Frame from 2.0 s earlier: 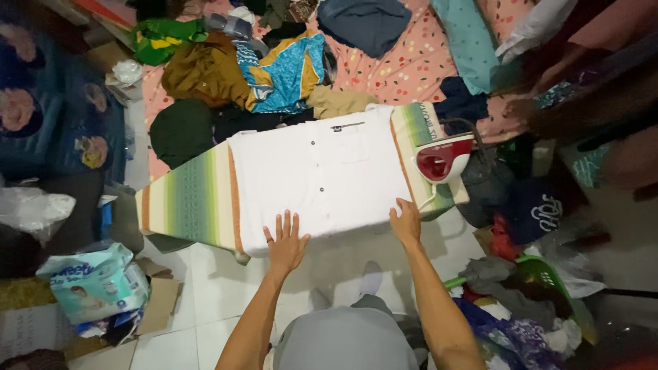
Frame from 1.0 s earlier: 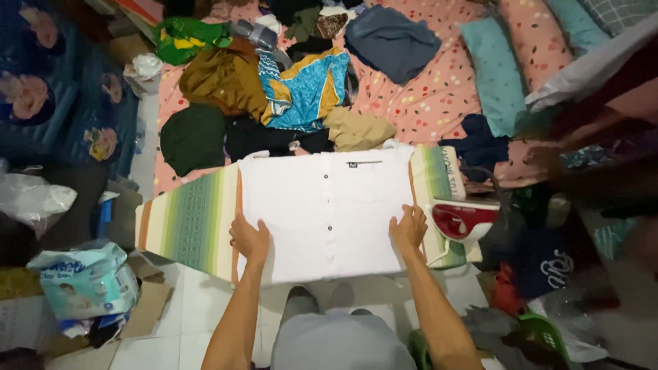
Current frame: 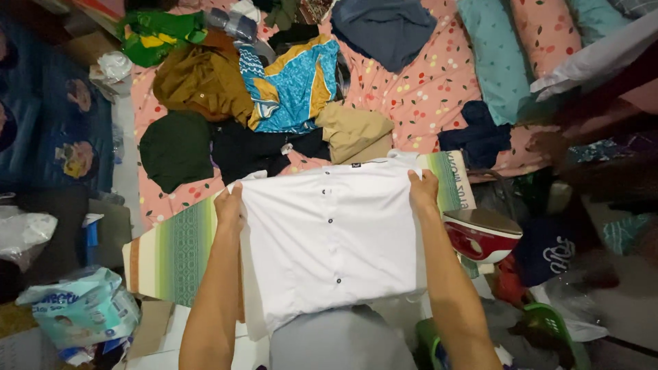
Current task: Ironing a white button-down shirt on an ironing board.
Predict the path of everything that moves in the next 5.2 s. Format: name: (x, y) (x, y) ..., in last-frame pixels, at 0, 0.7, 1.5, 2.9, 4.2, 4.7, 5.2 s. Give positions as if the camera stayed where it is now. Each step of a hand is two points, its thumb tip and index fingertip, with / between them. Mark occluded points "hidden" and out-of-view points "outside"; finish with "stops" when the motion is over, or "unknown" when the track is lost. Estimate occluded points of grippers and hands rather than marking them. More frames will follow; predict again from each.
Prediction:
left hand: (239, 183)/(242, 186) (248, 194)/(243, 205) (244, 211)/(241, 222) (256, 274)/(244, 282) (331, 316)/(329, 312) (334, 300)/(333, 288) (351, 292)/(337, 258)
right hand: (409, 171)/(414, 180) (400, 177)/(404, 176) (403, 184)/(408, 185) (413, 256)/(426, 252) (343, 322)/(339, 305) (343, 315)/(341, 308) (388, 280)/(389, 276)

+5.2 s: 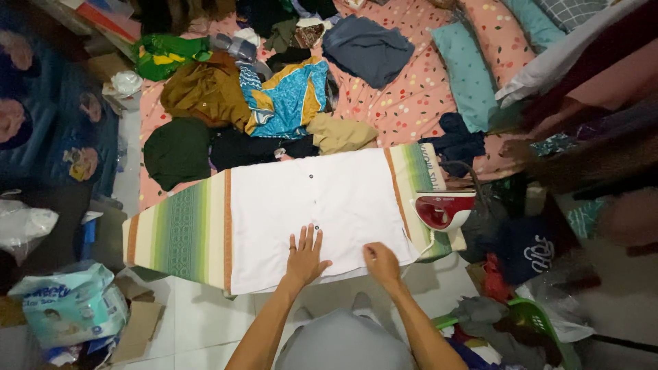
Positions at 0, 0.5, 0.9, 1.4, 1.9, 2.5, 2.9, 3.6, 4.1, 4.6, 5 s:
red and white iron: (443, 211) (442, 212) (441, 198) (374, 248) (338, 241) (330, 235) (330, 233) (333, 251) (335, 256) (343, 238) (361, 231)
left hand: (331, 263)/(318, 231) (340, 262)/(337, 236) (340, 263)/(338, 238) (324, 256)/(316, 230) (318, 268)/(306, 232) stops
right hand: (364, 249)/(366, 247) (434, 223)/(462, 217) (435, 206)/(445, 206) (362, 233)/(371, 243) (328, 228)/(338, 212) (322, 218)/(329, 204) (321, 221)/(330, 204) (323, 237)/(330, 218) (327, 242)/(334, 222) (337, 224)/(347, 206) (357, 218)/(368, 203)

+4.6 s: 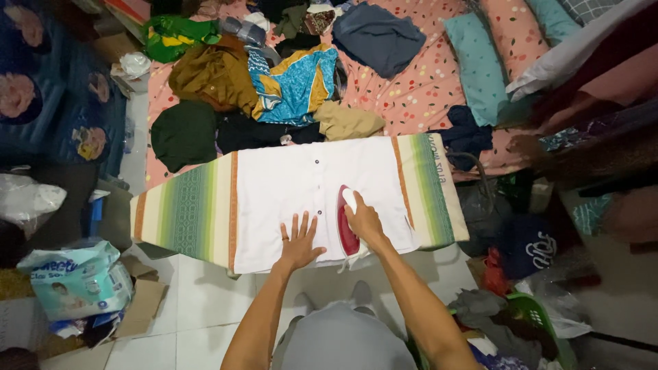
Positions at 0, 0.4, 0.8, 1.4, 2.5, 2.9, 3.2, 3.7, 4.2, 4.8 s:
red and white iron: (351, 221) (369, 216) (381, 235) (396, 231) (410, 221) (410, 200) (407, 217) (391, 235) (303, 255) (285, 220)
left hand: (325, 251)/(314, 218) (326, 250)/(314, 217) (337, 238)/(322, 212) (351, 240)/(342, 215) (351, 230)/(339, 206) (350, 232)/(337, 209) (347, 237)/(334, 212) (317, 249)/(305, 225) (265, 254)/(259, 231) (262, 232)/(252, 210)
right hand: (346, 206)/(356, 190) (366, 202)/(377, 188) (378, 218)/(391, 204) (395, 214)/(408, 203) (408, 207)/(419, 195) (410, 187)/(421, 175) (405, 203)/(414, 189) (388, 219)/(398, 203) (294, 240)/(307, 223) (279, 205)/(294, 192)

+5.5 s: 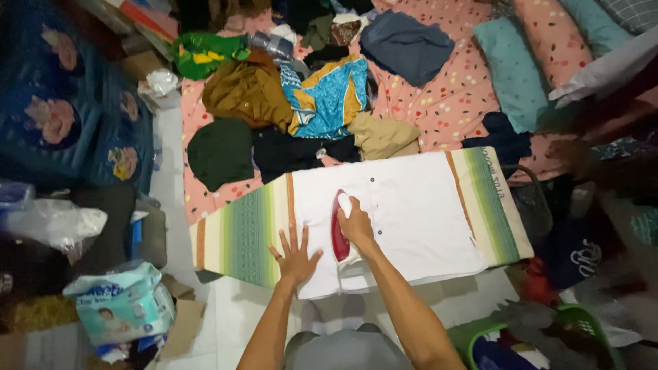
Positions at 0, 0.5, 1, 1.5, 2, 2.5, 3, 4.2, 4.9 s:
red and white iron: (344, 228) (353, 243) (353, 250) (356, 248) (356, 248) stops
left hand: (322, 252)/(305, 226) (331, 256)/(313, 222) (333, 257)/(315, 222) stops
right hand: (339, 210)/(353, 196) (349, 227)/(363, 214) (352, 229)/(366, 217) (355, 230)/(369, 218) (351, 229)/(363, 213) (353, 231)/(363, 217) (352, 231)/(363, 216) (348, 234)/(357, 219) (350, 235)/(360, 219)

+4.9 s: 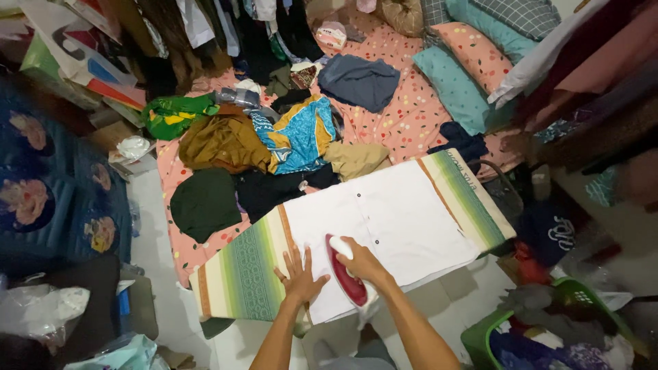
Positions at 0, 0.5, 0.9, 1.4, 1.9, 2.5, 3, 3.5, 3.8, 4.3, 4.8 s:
red and white iron: (349, 270) (348, 270) (351, 260) (347, 230) (349, 237) (361, 277) (368, 286) (371, 295) (368, 293) (368, 297) (365, 292)
left hand: (330, 278)/(306, 248) (327, 279)/(303, 250) (327, 279)/(304, 250) (328, 277)/(305, 249) (326, 277)/(303, 248) (327, 279)/(303, 250) (328, 284)/(308, 263) (333, 302)/(320, 274) (335, 303)/(312, 274) (334, 310)/(309, 269) (332, 313)/(308, 265)
right hand: (340, 253)/(347, 236) (341, 254)/(351, 237) (346, 242)/(359, 230) (340, 211)/(351, 200) (342, 218)/(355, 206) (356, 257)/(367, 243) (360, 268)/(368, 252) (361, 276)/(368, 258) (359, 274)/(366, 255) (360, 279)/(368, 261) (355, 271)/(364, 252)

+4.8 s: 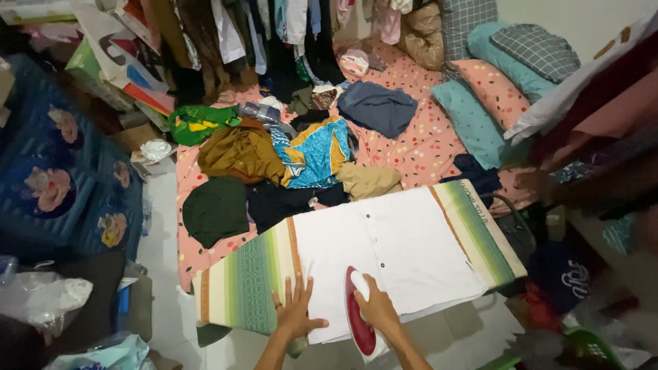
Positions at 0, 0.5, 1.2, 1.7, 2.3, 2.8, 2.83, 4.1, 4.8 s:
red and white iron: (364, 311) (354, 307) (345, 310) (336, 311) (317, 266) (308, 269) (308, 266) (309, 275) (329, 321)
left hand: (328, 330)/(309, 279) (326, 329)/(306, 278) (317, 300)/(299, 268) (309, 308)/(289, 275) (308, 320)/(287, 270) (300, 317)/(282, 264) (300, 318)/(282, 264) (300, 332)/(282, 277) (305, 315)/(292, 295)
right hand: (356, 289)/(366, 271) (347, 286)/(357, 268) (335, 292)/(342, 273) (325, 292)/(333, 272) (307, 247)/(318, 232) (298, 253)/(306, 238) (297, 250)/(305, 235) (299, 256)/(308, 241) (317, 303)/(324, 282)

